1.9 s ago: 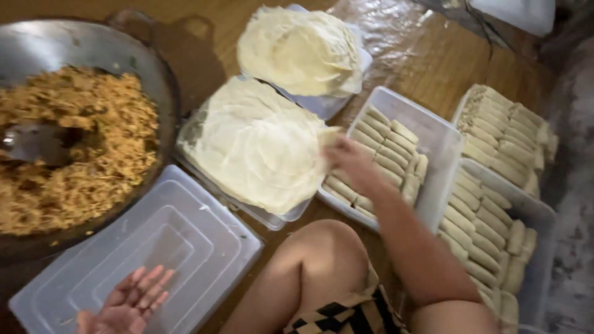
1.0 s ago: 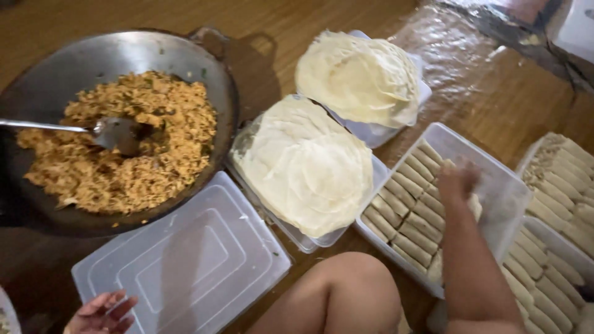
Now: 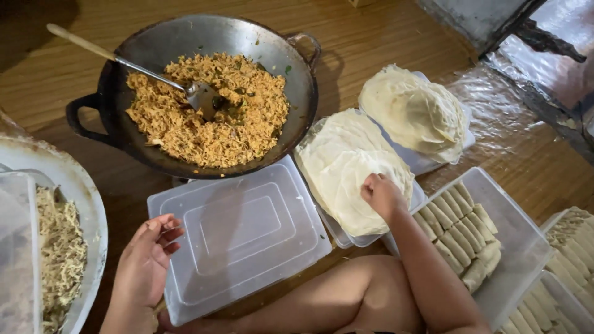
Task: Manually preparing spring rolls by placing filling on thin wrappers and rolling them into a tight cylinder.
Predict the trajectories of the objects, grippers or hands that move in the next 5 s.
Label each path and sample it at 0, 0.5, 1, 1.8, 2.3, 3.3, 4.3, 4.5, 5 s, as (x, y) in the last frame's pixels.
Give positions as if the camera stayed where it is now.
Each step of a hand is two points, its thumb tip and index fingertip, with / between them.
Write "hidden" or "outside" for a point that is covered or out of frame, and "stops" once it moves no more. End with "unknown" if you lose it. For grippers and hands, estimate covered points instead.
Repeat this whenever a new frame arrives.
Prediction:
thin spring roll wrapper with ragged edge: (366, 190) (363, 190) (367, 189) (366, 187) (442, 174) (241, 238) (237, 224) (238, 228) (234, 226)
left hand: (151, 227)/(169, 217) (157, 225)/(175, 218) (162, 222)/(177, 218) (168, 225)/(184, 221) (180, 220)/(193, 220) (214, 244)/(213, 246) (240, 268)/(234, 267) (248, 280)/(235, 273) (234, 264)/(226, 245)
right hand: (366, 190)/(370, 188) (370, 191)/(368, 190) (372, 180)/(372, 177) (393, 169)/(395, 170) (454, 162)/(461, 159) (269, 224)/(269, 219) (284, 256)/(278, 248) (276, 228)/(274, 226) (256, 141)/(255, 131)

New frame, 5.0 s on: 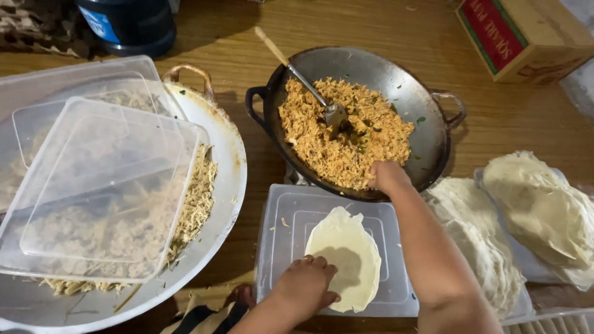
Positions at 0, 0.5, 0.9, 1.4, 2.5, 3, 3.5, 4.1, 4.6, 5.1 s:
portion of orange shredded filling: hidden hidden (349, 160) (331, 156) (340, 156) (340, 262) (342, 266) (350, 270) (345, 273) (342, 273)
left hand: (332, 296)/(329, 273) (333, 297)/(328, 275) (331, 297)/(322, 276) (332, 298)/(325, 276) (327, 293)/(318, 271) (313, 254)/(308, 244) (327, 267)/(323, 262) (348, 279)/(344, 260) (340, 264)/(334, 259) (332, 280)/(325, 267)
right hand: (373, 185)/(375, 176) (381, 182)/(385, 177) (346, 157)/(341, 157) (326, 159)/(326, 150) (337, 144)/(331, 138) (349, 265)/(341, 253) (352, 275)/(345, 253) (361, 275)/(359, 267) (395, 218)/(393, 204) (350, 287)/(342, 266)

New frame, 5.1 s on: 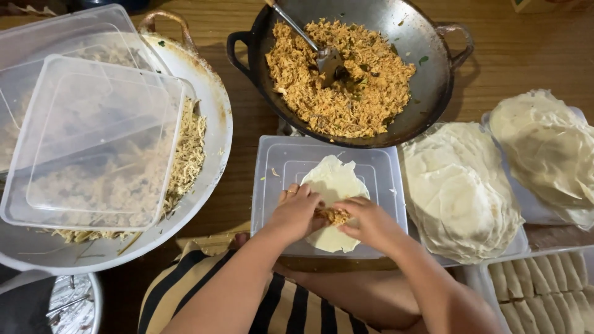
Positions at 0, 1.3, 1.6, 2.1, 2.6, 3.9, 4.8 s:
thin spring roll wrapper with ragged edge: (335, 203) (332, 202) (330, 199) (331, 189) (330, 189) (333, 191) (335, 191)
left hand: (325, 223)/(319, 211) (311, 239)/(307, 233) (310, 247)/(311, 230) (307, 207)/(311, 206) (291, 219)/(295, 213) (322, 230)/(325, 211) (324, 223)/(325, 210)
right hand: (341, 229)/(335, 209) (356, 241)/(355, 239) (350, 239)/(354, 236) (327, 222)/(324, 212) (321, 226)/(313, 215) (340, 228)/(338, 208) (341, 225)/(339, 209)

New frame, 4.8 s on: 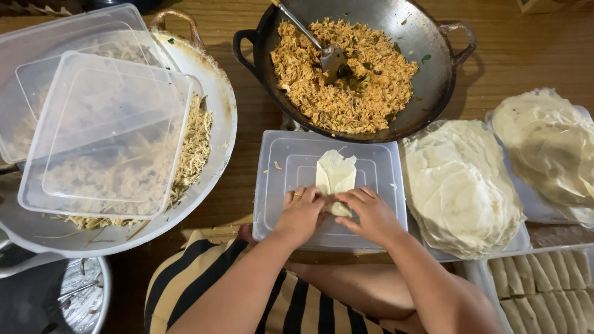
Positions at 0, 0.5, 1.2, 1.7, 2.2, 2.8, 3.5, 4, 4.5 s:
thin spring roll wrapper with ragged edge: (336, 184) (340, 175) (339, 169) (346, 152) (356, 151) (358, 155) (507, 241) outside outside
left hand: (325, 215)/(326, 203) (327, 193)/(322, 176) (324, 189)/(323, 176) (328, 152)/(328, 143) (341, 160)/(340, 150) (326, 135)/(373, 145) (145, 173)/(119, 163) unknown
right hand: (342, 216)/(340, 201) (350, 194)/(348, 186) (352, 186)/(347, 175) (359, 158)/(354, 152) (362, 161)/(362, 145) (340, 199)/(351, 155) (488, 226)/(482, 218) outside outside

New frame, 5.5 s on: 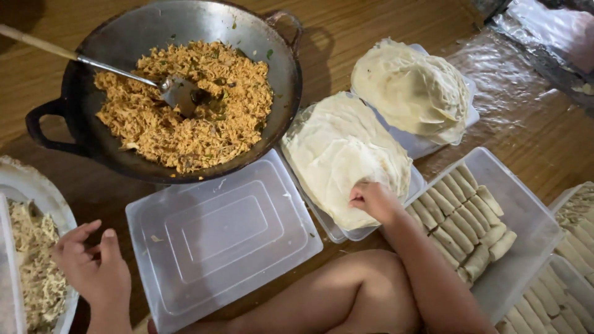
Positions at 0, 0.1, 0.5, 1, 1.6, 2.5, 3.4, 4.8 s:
thin round spring roll wrapper: (363, 184) (363, 184) (361, 184) (362, 183) (375, 177) (244, 215) (224, 251) (212, 235)
left hand: (109, 235)/(96, 228) (110, 235)/(96, 229) (107, 239)/(94, 232) (109, 238)/(96, 232) (110, 238)/(98, 234) (246, 253)/(223, 234) (172, 264)/(183, 264) (204, 268)/(200, 250)
right hand: (350, 208)/(354, 203) (356, 205)/(356, 202) (362, 208)/(361, 205) (365, 199)/(363, 196) (399, 153)/(398, 154) (263, 220)/(266, 184) (258, 230)/(257, 235) (149, 138)/(144, 134)

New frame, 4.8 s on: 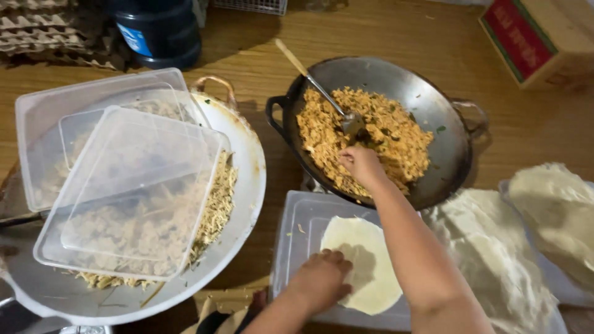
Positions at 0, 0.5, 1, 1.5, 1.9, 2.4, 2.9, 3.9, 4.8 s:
thin round spring roll wrapper: (362, 263) (356, 254) (355, 254) (358, 257) (358, 260) (358, 254) (358, 262) (353, 259) (357, 249)
portion of orange shredded filling: (344, 156) (342, 146) (355, 257) (356, 266) (355, 271) (357, 266) (356, 274) (354, 271) hidden
small pinch of orange filling: hidden hidden hidden hidden hidden hidden (399, 190) (366, 274) hidden
left hand: (345, 287)/(344, 270) (343, 281)/(341, 262) (334, 259)/(329, 243) (344, 279)/(340, 268) (341, 270)/(335, 267) (338, 296)/(333, 290) (344, 274)/(337, 268) (336, 292)/(333, 284) (317, 275)/(316, 277)
right hand: (344, 161)/(339, 157) (339, 158)/(338, 149) (363, 266)/(355, 255) (358, 274)/(357, 258) (358, 277)/(354, 261) (374, 300)/(377, 299) (399, 193)/(399, 189) (370, 284)/(373, 277) (347, 286)/(344, 269)

